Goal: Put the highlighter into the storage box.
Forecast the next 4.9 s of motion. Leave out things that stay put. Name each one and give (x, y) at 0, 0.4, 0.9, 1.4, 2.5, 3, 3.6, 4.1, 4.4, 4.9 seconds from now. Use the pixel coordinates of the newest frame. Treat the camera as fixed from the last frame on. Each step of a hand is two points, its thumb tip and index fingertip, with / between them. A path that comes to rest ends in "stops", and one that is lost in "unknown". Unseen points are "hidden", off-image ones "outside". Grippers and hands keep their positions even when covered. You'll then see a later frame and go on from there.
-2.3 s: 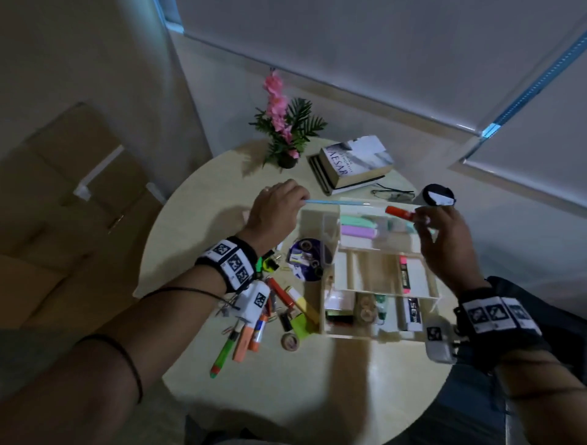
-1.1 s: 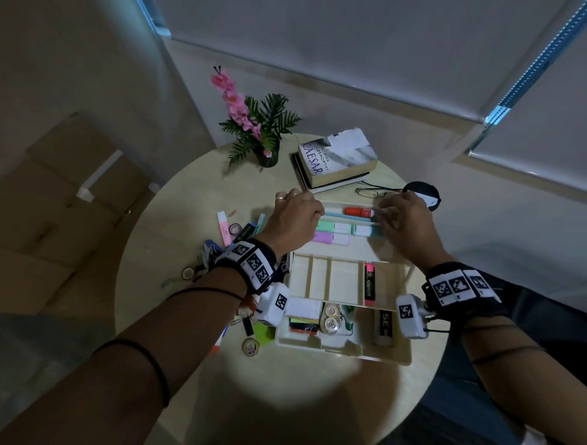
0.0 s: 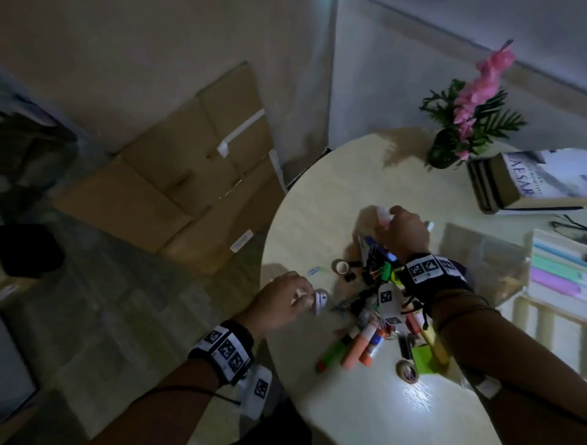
pastel pink highlighter: (383, 217) (384, 215) (429, 264) (452, 296) outside outside outside outside outside outside
blue stapler: (371, 248) (371, 248) (373, 243) (376, 237) (569, 397) (586, 399) (579, 393) stops
left hand: (308, 297)/(311, 295) (327, 270)/(334, 259) (362, 267)/(375, 249) (400, 247)/(376, 253) (583, 422)/(571, 398) outside outside/(584, 417) (579, 406)/(577, 415) (568, 400)/(565, 387) (414, 353)/(418, 348)
right hand: (381, 222)/(391, 222) (379, 225)/(386, 242) (436, 271)/(425, 282) (466, 308)/(451, 327) outside outside outside outside outside outside

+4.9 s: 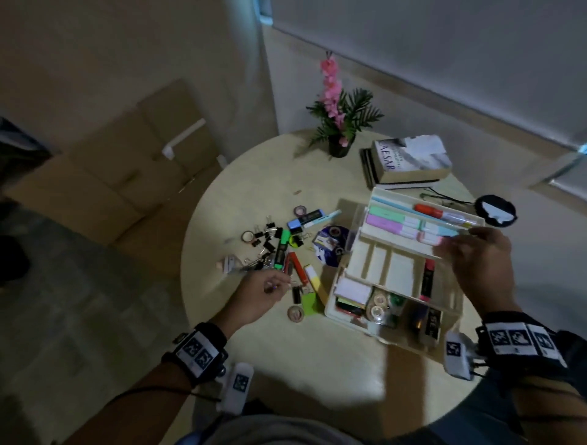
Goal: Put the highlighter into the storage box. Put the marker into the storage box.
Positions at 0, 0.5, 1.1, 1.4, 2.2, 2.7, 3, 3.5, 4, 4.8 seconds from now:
pastel orange highlighter: (258, 296) (258, 296) (263, 283) (263, 253) (392, 234) (398, 240) (398, 239) (389, 236) stops
pastel yellow highlighter: (316, 284) (316, 275) (316, 261) (316, 253) (479, 259) (442, 251) (435, 250) (447, 255) stops
black highlighter with blue cap: (305, 219) (305, 219) (305, 219) (305, 219) (305, 219) (305, 219) (305, 219) (305, 219) (315, 214) (307, 246)
left hand: (285, 287)/(288, 283) (251, 292)/(241, 292) (266, 299)/(252, 289) (259, 254)/(254, 269) (394, 233)/(397, 229) (388, 237)/(391, 237) (387, 253)/(387, 239) (302, 253)/(306, 243) (203, 279)/(209, 274) (281, 249)/(284, 228)
right hand: (450, 244)/(453, 241) (307, 273)/(307, 262) (304, 275)/(303, 271) (310, 264)/(319, 258) (479, 272)/(491, 260) (452, 262)/(453, 254) (450, 261)/(446, 255) (353, 250)/(347, 241) (299, 233)/(289, 213) (301, 230)/(298, 235)

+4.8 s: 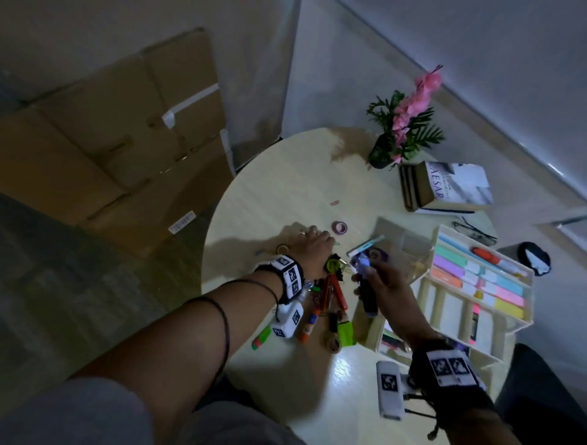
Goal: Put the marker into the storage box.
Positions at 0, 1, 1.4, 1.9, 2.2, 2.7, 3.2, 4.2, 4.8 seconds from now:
black highlighter with blue cap: (365, 280) (497, 341) (480, 324) (484, 328) stops
black highlighter with green cap: hidden (369, 265) (420, 315) (492, 348) (505, 345) (496, 331) stops
green brush pen with orange end: (263, 336) (263, 336) (263, 336) (263, 336) (263, 336) (263, 336) (263, 336) (275, 320) (346, 294)
green sticky note pad: (346, 334) (346, 334) (346, 334) (346, 334) (346, 334) (346, 334) (346, 334) hidden (409, 352)
left hand: (324, 272)/(327, 247) (375, 257)/(363, 246) (431, 301)/(419, 293) (495, 335)/(489, 331) (473, 339)/(478, 334) (386, 314)/(397, 313) (273, 303)/(278, 299) (277, 328)/(263, 324) (343, 306)/(338, 306)
right hand: (368, 265)/(360, 268) (505, 347)/(506, 337) (494, 331)/(482, 326) (496, 371)/(487, 379) (509, 358)/(512, 363) (499, 339)/(496, 340) (382, 326)/(381, 330) (341, 326)/(344, 321) (417, 358)/(421, 357)

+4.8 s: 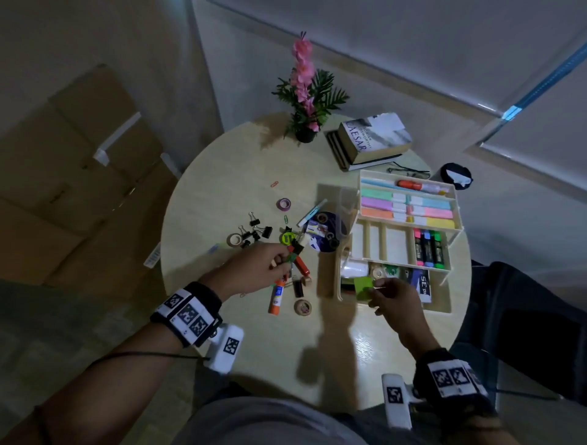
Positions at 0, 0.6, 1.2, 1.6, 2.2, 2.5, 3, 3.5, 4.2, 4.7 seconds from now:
green brush pen with orange end: (292, 255) (372, 189) (396, 181) (388, 179) stops
green sticky note pad: (363, 288) (353, 264) stops
light blue pen: (312, 213) (312, 213) (312, 213) (312, 213) (312, 213) (310, 209) (308, 202) (323, 227) (419, 208) (432, 189)
small lime green sharpener: (289, 239) (289, 239) (289, 239) (289, 239) (289, 239) (289, 239) (289, 239) (298, 231) (312, 219) (393, 246)
left hand: (288, 265)/(284, 266) (362, 197)/(364, 189) (384, 175)/(385, 178) (379, 179)/(376, 173) (242, 255)/(244, 249) (229, 272)/(233, 270) (241, 263)/(249, 259) (285, 234)/(293, 234) (317, 228)/(309, 220) (400, 251)/(394, 238)
right hand: (371, 291)/(373, 288) (364, 273)/(359, 275) (399, 286)/(400, 286) (388, 281)/(388, 286) (310, 238)/(304, 233) (301, 206)/(314, 211) (298, 209)/(314, 207) (324, 235)/(326, 245) (432, 218)/(430, 213) (448, 193)/(444, 189)

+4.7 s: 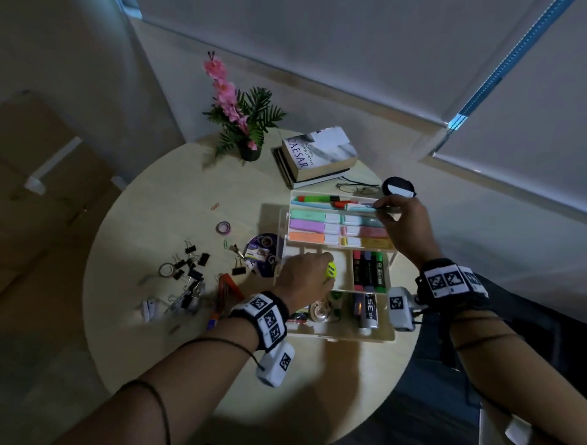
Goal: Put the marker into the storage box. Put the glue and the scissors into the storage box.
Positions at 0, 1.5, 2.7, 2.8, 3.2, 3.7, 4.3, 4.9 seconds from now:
small lime green sharpener: (330, 270) (331, 251) stops
small white and blue box: (258, 253) (258, 253) hidden hidden hidden (281, 281) (342, 265) (331, 266)
red stapler: (228, 289) (228, 289) (228, 289) (228, 289) (237, 300) (222, 299) (238, 275) (264, 283)
left hand: (334, 276)/(329, 262) (241, 296)/(243, 288) (179, 309)/(184, 302) (191, 302)/(202, 291) (215, 301)/(230, 286) (217, 290)/(229, 286) (238, 288)/(240, 270) (263, 296)/(266, 276)
right hand: (380, 212)/(375, 208) (336, 309)/(331, 287) (244, 277)/(254, 259) (246, 278)/(257, 264) (246, 280)/(254, 280) (271, 291)/(276, 281) (338, 269)/(343, 274) (332, 276)/(325, 253)

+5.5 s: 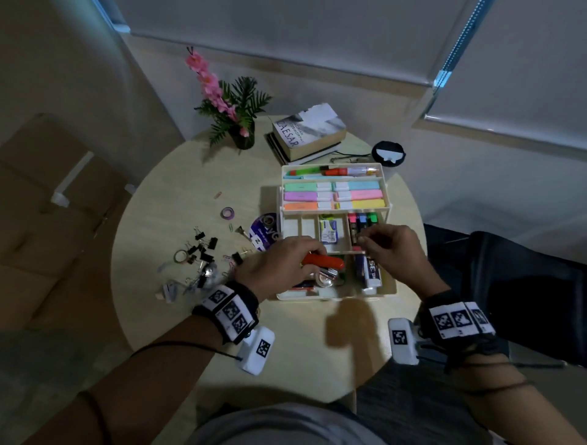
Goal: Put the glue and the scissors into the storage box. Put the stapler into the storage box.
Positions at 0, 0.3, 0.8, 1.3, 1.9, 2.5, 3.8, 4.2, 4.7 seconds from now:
red stapler: (323, 263) (364, 275) (359, 271) (351, 264) stops
small pale pink eraser: (160, 295) (160, 295) (160, 295) (160, 295) (160, 295) (160, 295) (155, 281) (266, 253) (329, 246)
left hand: (319, 270)/(325, 256) (362, 283)/(365, 272) (336, 285)/(338, 274) (337, 287)/(339, 275) (294, 292)/(299, 281) (209, 308)/(214, 297) (159, 286)/(161, 275) (265, 261)/(266, 251) (331, 247)/(329, 245)
right hand: (363, 239)/(360, 238) (373, 283)/(372, 274) (364, 265)/(366, 271) (348, 269)/(359, 274) (347, 271)/(352, 275) (259, 291)/(250, 286) (262, 277)/(259, 263) (343, 253)/(341, 248) (347, 250)/(339, 251)

